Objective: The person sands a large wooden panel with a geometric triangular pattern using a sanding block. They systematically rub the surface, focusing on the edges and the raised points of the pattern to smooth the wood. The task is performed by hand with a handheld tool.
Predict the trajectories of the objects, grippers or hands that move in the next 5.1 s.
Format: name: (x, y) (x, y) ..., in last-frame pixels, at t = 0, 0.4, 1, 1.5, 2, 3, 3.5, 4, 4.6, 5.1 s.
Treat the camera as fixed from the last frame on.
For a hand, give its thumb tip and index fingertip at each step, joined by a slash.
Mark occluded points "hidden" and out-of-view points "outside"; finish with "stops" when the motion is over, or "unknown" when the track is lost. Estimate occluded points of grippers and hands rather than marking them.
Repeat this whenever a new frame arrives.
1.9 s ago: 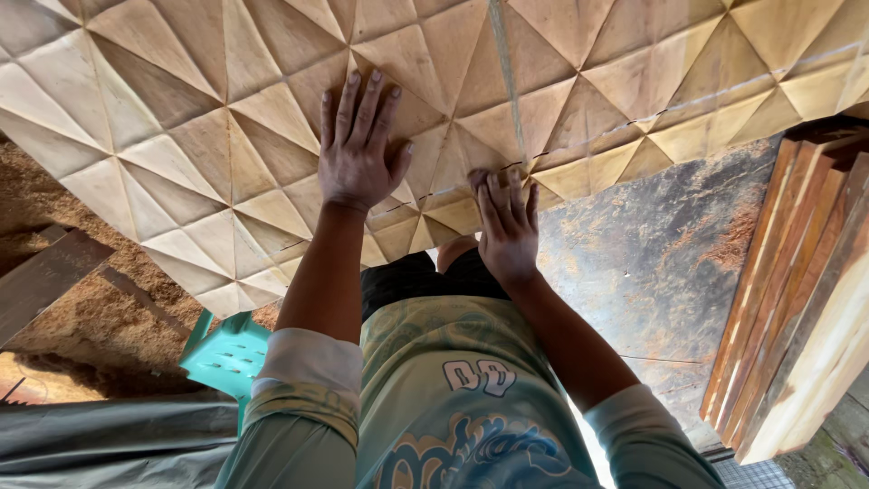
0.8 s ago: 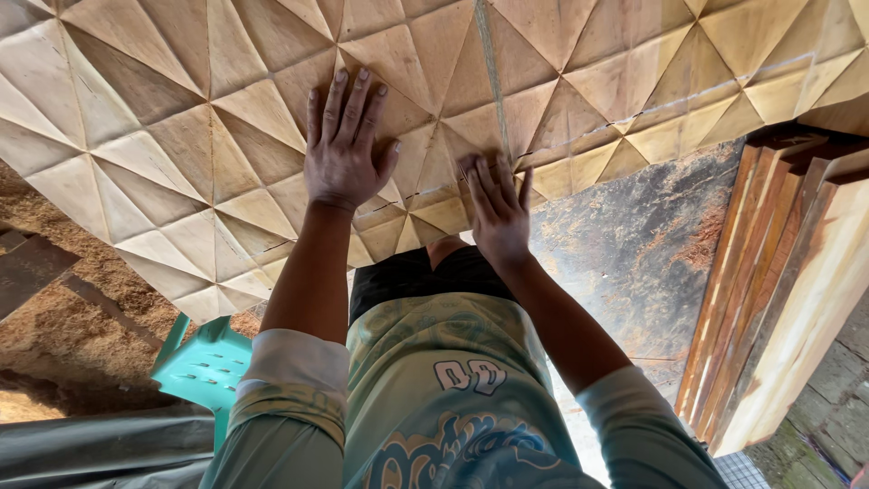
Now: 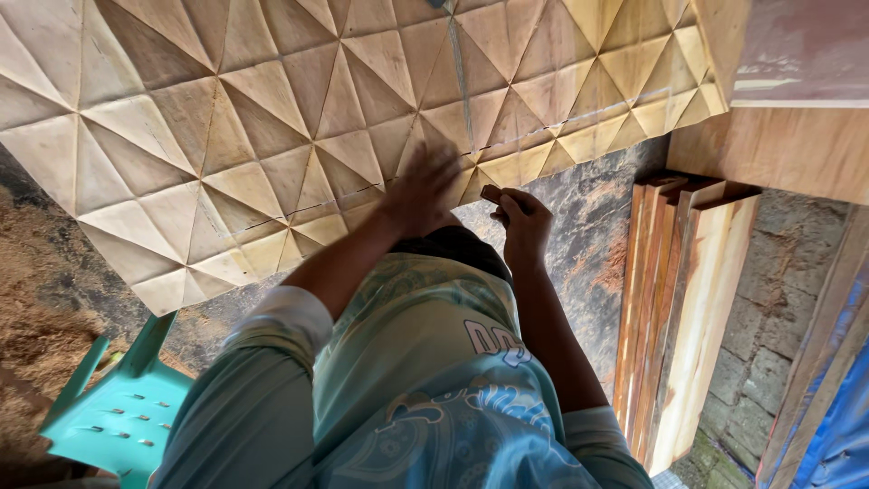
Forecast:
small reddish-brown folded sandpaper block: (492, 194) (514, 181) hidden hidden (456, 110) (480, 128) (470, 123) (470, 127) (472, 190) (464, 199)
left hand: (450, 218)/(457, 168) (474, 232)/(483, 187) (469, 216)/(450, 183) (473, 213)/(455, 178) (470, 208)/(454, 173) (471, 210)/(453, 172) (472, 209)/(452, 172) (478, 210)/(458, 184) (460, 192)/(458, 179) (449, 206)/(436, 193)
right hand: (505, 201)/(502, 192) (512, 179)/(511, 176) (477, 171)/(484, 168) (475, 151)/(483, 146) (462, 122)/(474, 116) (472, 138)/(505, 141) (465, 138)/(495, 142) (465, 130)/(486, 142) (457, 180)/(459, 195) (467, 194)/(483, 200)

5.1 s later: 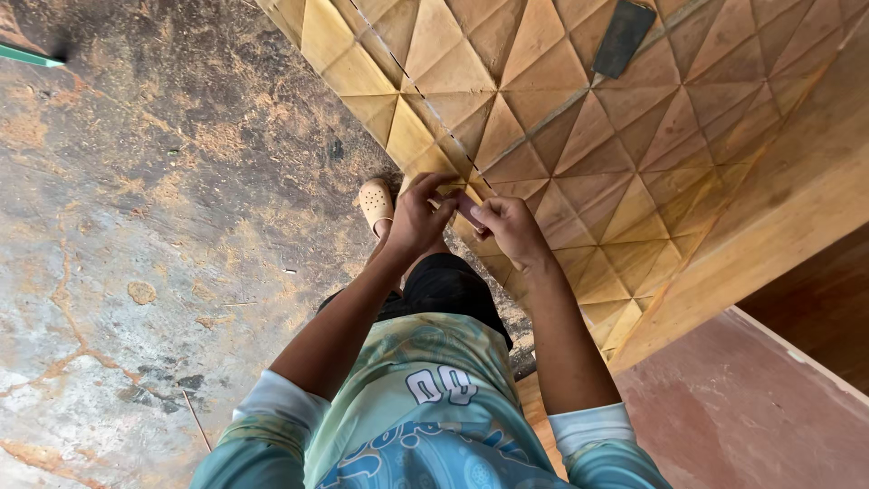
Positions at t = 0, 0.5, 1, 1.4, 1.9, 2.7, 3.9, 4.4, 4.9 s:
small reddish-brown folded sandpaper block: (468, 209) (482, 168) (491, 139) hidden hidden hidden hidden hidden hidden
left hand: (450, 201)/(453, 179) (478, 186)/(473, 161) (505, 203)/(490, 146) (508, 194)/(503, 137) (521, 190)/(492, 133) (513, 188)/(499, 126) (487, 226)/(494, 169) (508, 219)/(517, 162) (499, 229)/(502, 172)
right hand: (477, 208)/(481, 227) (588, 126)/(591, 139) (600, 126)/(639, 118) (602, 125)/(641, 120) (598, 124)/(638, 118) (602, 122)/(641, 117) (605, 131)/(646, 124) stops

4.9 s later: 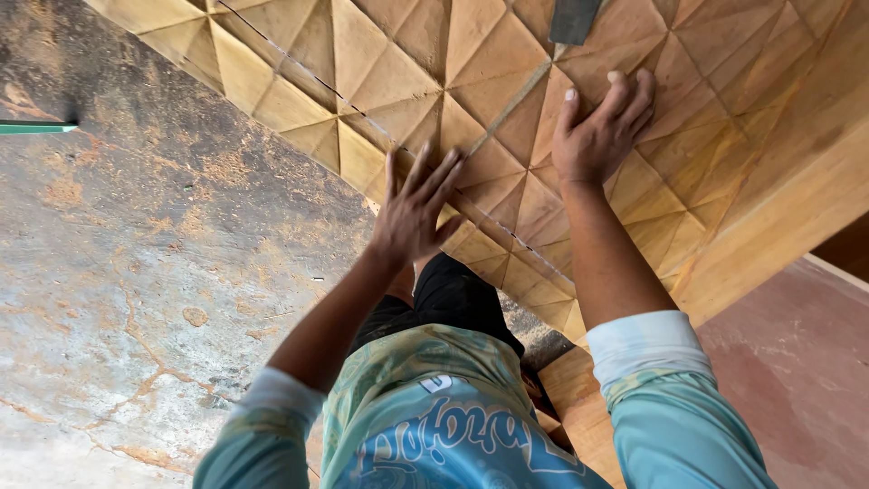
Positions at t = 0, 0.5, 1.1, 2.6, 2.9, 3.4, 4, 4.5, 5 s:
small reddish-brown folded sandpaper block: hidden hidden hidden hidden hidden hidden (460, 119) (441, 173) (433, 140)
left hand: (474, 215)/(465, 155) (487, 195)/(462, 138) (495, 191)/(458, 137) (475, 226)/(451, 166) (471, 220)/(449, 161) (487, 202)/(459, 140) (505, 178)/(456, 120) (356, 114)/(300, 88) (320, 97)/(271, 75)
right hand: (572, 86)/(615, 71) (572, 91)/(614, 76) (574, 89)/(615, 71) (578, 83)/(623, 66) (577, 89)/(621, 69) (576, 89)/(617, 69) (571, 85)/(614, 67) (459, 159)/(486, 155) (427, 141)/(441, 138)

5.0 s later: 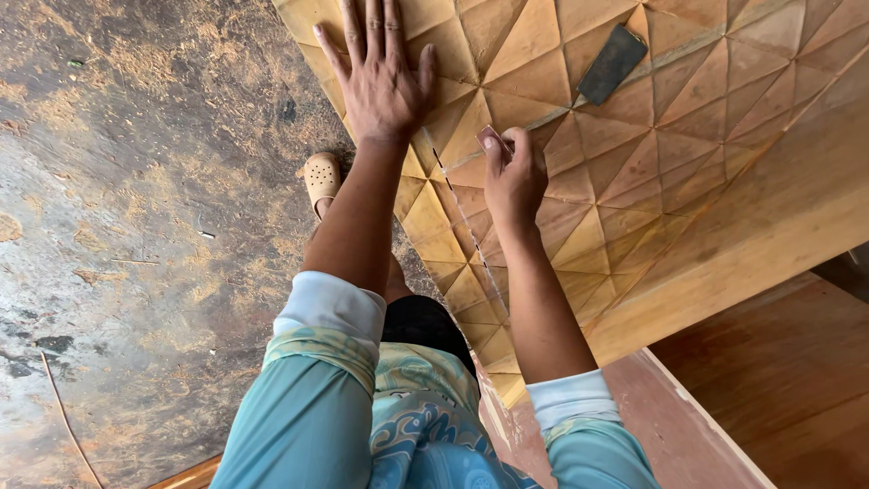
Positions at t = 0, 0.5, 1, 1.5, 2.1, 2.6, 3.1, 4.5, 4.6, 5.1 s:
small reddish-brown folded sandpaper block: (496, 141) (496, 112) (497, 136) (495, 94) (504, 132) (494, 101) (519, 120) (504, 119) (506, 135) (497, 105)
right hand: (490, 139)/(504, 142) (485, 121)/(505, 139) (488, 115)/(506, 138) (487, 108)/(505, 133) (492, 110)/(507, 137) (485, 114)/(505, 136) (521, 113)/(524, 123) (494, 117)/(509, 140) (495, 120)/(509, 144) (491, 110)/(508, 134)

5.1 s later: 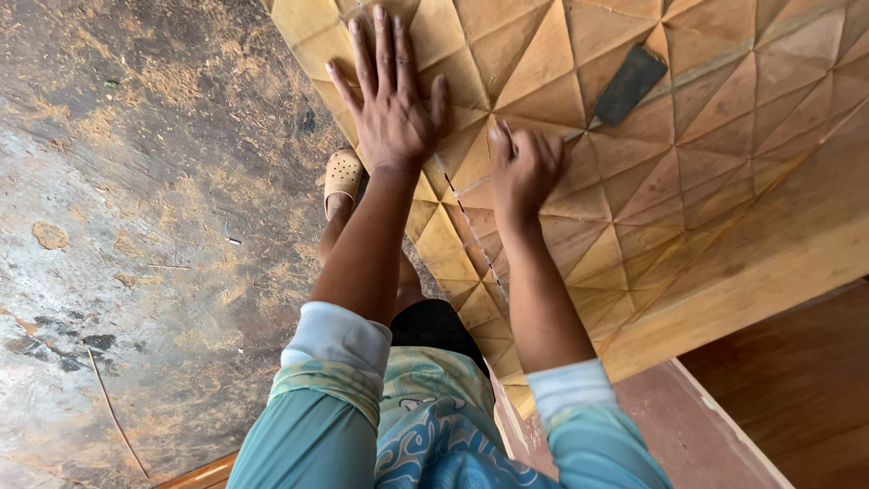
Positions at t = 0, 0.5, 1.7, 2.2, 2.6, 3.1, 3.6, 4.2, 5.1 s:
small reddish-brown folded sandpaper block: (502, 130) (503, 167) (506, 164) (490, 159) (491, 139) (494, 140) (503, 158) (500, 164) (486, 144)
right hand: (497, 135)/(513, 158) (497, 176)/(505, 175) (488, 202)/(495, 174) (478, 187)/(485, 157) (485, 181)/(495, 148) (497, 179)/(499, 146) (480, 195)/(488, 169) (485, 200)/(491, 175) (489, 192)/(493, 161)

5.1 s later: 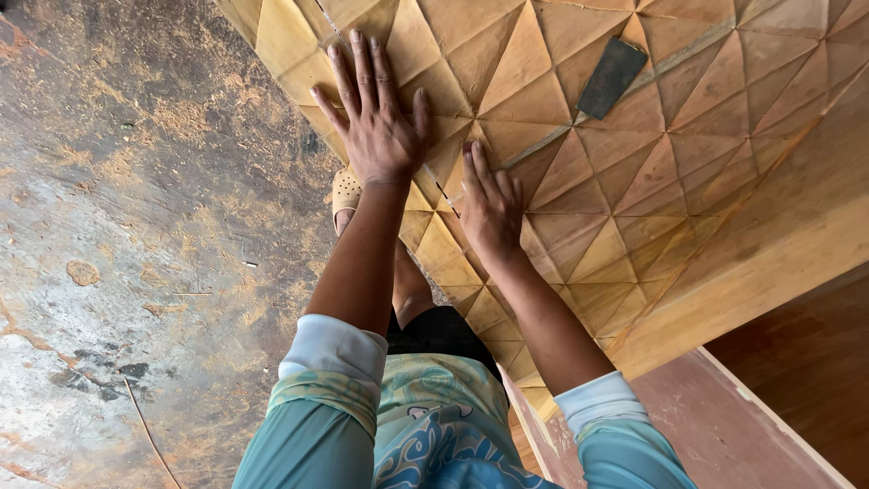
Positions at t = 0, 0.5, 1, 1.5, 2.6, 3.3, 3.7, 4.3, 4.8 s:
small reddish-brown folded sandpaper block: (468, 148) (471, 170) (473, 144) (473, 140) (482, 167) (451, 191) (449, 201) (475, 162) (499, 136)
left hand: (422, 89)/(373, 36) (423, 88)/(374, 37) (426, 89)/(377, 39) (425, 87)/(376, 36) (427, 89)/(377, 35) (426, 89)/(379, 36) (430, 88)/(382, 36) (439, 86)/(391, 30) (478, 74)/outside
right hand: (477, 195)/(476, 164) (473, 191)/(472, 161) (479, 187)/(475, 155) (481, 190)/(477, 159) (471, 206)/(473, 181) (470, 210)/(464, 185) (463, 228)/(458, 202) (472, 194)/(482, 159) (478, 186)/(493, 159)

